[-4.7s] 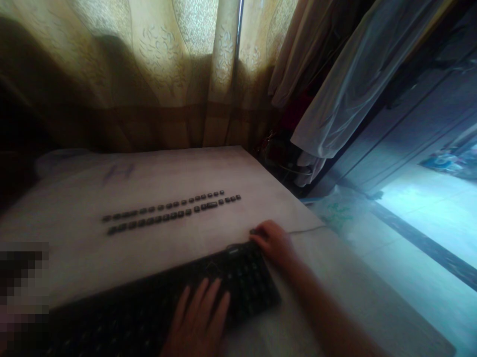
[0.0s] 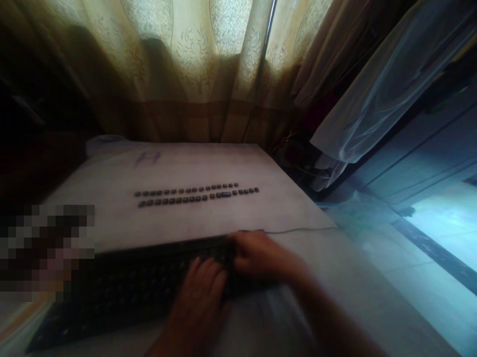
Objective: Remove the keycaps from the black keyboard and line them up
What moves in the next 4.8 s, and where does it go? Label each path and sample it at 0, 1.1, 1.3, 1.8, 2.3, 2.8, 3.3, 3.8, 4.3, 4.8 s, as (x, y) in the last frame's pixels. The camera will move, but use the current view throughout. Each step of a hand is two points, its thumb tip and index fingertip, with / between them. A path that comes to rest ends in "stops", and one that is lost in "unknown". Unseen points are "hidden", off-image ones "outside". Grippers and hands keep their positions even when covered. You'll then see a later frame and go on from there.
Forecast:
wire keycap puller with black handle: (230, 252) (270, 224) (269, 223) (265, 222) (272, 215) (273, 211) (274, 208) (254, 223) (228, 248) (219, 252)
small black keycap: hidden hidden hidden hidden hidden outside (233, 325) (226, 293) (210, 265) hidden
left hand: (223, 293)/(227, 276) (221, 292)/(235, 270) (220, 292)/(235, 269) (220, 293)/(237, 271) (220, 291)/(239, 270) (221, 291)/(238, 270) outside (225, 302)/(229, 291) (210, 270)/(213, 257) (211, 275)/(219, 266)
right hand: (241, 258)/(229, 247) (261, 230)/(260, 239) (260, 230)/(259, 238) (257, 234)/(255, 237) (261, 224)/(262, 228) (260, 220)/(261, 225) (263, 211)/(263, 218) (246, 229)/(245, 229) (238, 254)/(233, 245) (218, 272)/(199, 269)

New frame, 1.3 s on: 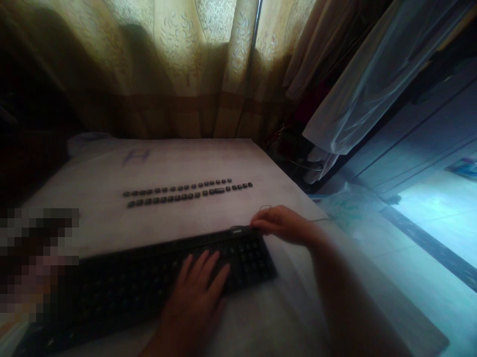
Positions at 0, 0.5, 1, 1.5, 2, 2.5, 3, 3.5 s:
wire keycap puller with black handle: (261, 218) (257, 217) (264, 211) (265, 206) (267, 203) (246, 219) (221, 246) (210, 251)
small black keycap: hidden hidden hidden outside (227, 323) (218, 292) (201, 264) hidden
left hand: (214, 290)/(228, 267) (213, 291)/(231, 269) (214, 290)/(232, 268) (215, 289)/(232, 267) outside/(243, 354) (218, 300)/(222, 289) (201, 270)/(205, 256) (202, 275)/(211, 265)
right hand: (252, 226)/(252, 234) (249, 230)/(248, 233) (253, 220)/(254, 224) (252, 216)/(254, 221) (255, 207)/(255, 214) (238, 226)/(238, 226) (231, 251)/(226, 242) (209, 271)/(189, 270)

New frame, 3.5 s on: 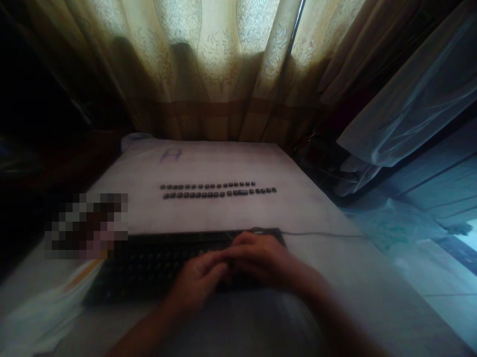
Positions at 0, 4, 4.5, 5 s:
wire keycap puller with black handle: (237, 245) (261, 255) stops
right hand: (236, 263)/(218, 258) (283, 191)/(279, 188) (282, 190)/(279, 186) (282, 211)/(277, 211)

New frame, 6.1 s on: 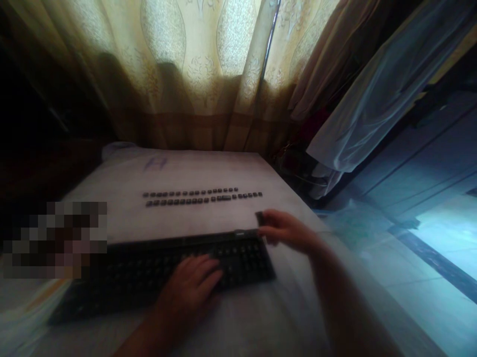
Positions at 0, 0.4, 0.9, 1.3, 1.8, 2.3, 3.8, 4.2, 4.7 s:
wire keycap puller with black handle: (260, 217) (273, 209) (269, 216) (264, 220) (261, 228) (270, 227) (271, 220) (248, 242) (252, 238)
left hand: (214, 287)/(222, 274) (211, 286)/(221, 272) (211, 286)/(221, 271) (211, 286)/(221, 271) (211, 286)/(221, 271) (210, 286)/(221, 271) (210, 285)/(221, 270) (211, 286)/(221, 271) (215, 282)/(221, 262)
right hand: (259, 233)/(259, 229) (269, 224)/(269, 218) (263, 231)/(263, 225) (261, 233)/(258, 229) (259, 234)/(256, 238) (263, 233)/(262, 234) (262, 228)/(258, 233) (241, 251)/(238, 255) (238, 253)/(235, 255)

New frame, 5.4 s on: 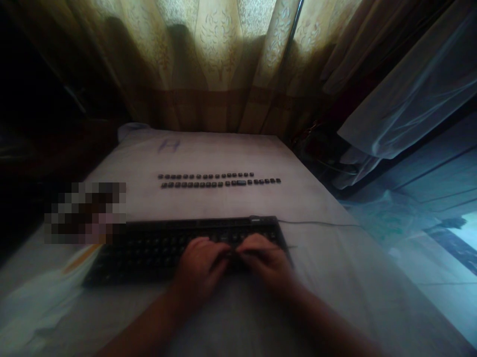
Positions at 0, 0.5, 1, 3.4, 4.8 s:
black keyboard: (189, 250) (189, 250) (189, 250) (189, 250) (199, 265)
wire keycap puller with black handle: (265, 251) (255, 244) (257, 232) hidden (273, 211)
small black keycap: hidden (219, 246) (219, 243) (283, 179) (280, 181)
left hand: (226, 257)/(230, 251) (215, 249)/(219, 243) (214, 252)/(219, 238) (214, 257)/(225, 253) (171, 256)/(180, 240)
right hand: (243, 253)/(238, 254) (252, 250)/(239, 243) (257, 240)/(244, 233) (288, 182)/(283, 175) (262, 209)/(261, 205)

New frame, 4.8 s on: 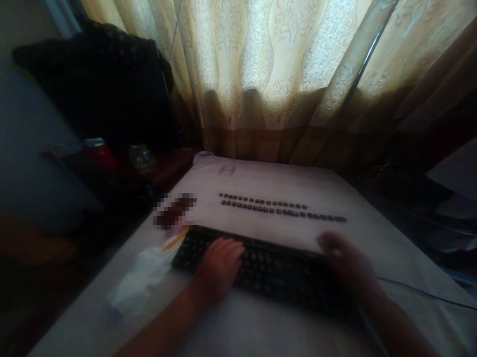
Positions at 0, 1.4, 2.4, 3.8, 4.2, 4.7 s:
black keyboard: (268, 273) (297, 280) (288, 280) stops
wire keycap puller with black handle: (335, 250) (284, 226) (241, 228) (224, 248) (224, 251) (224, 254)
left hand: (237, 260)/(245, 249) (213, 222)/(219, 220) (220, 231)/(222, 233) stops
right hand: (321, 243)/(319, 239) (269, 221)/(271, 226) (232, 230)/(236, 228) (219, 252)/(217, 248) (216, 250)/(212, 252) (219, 254)/(216, 251)

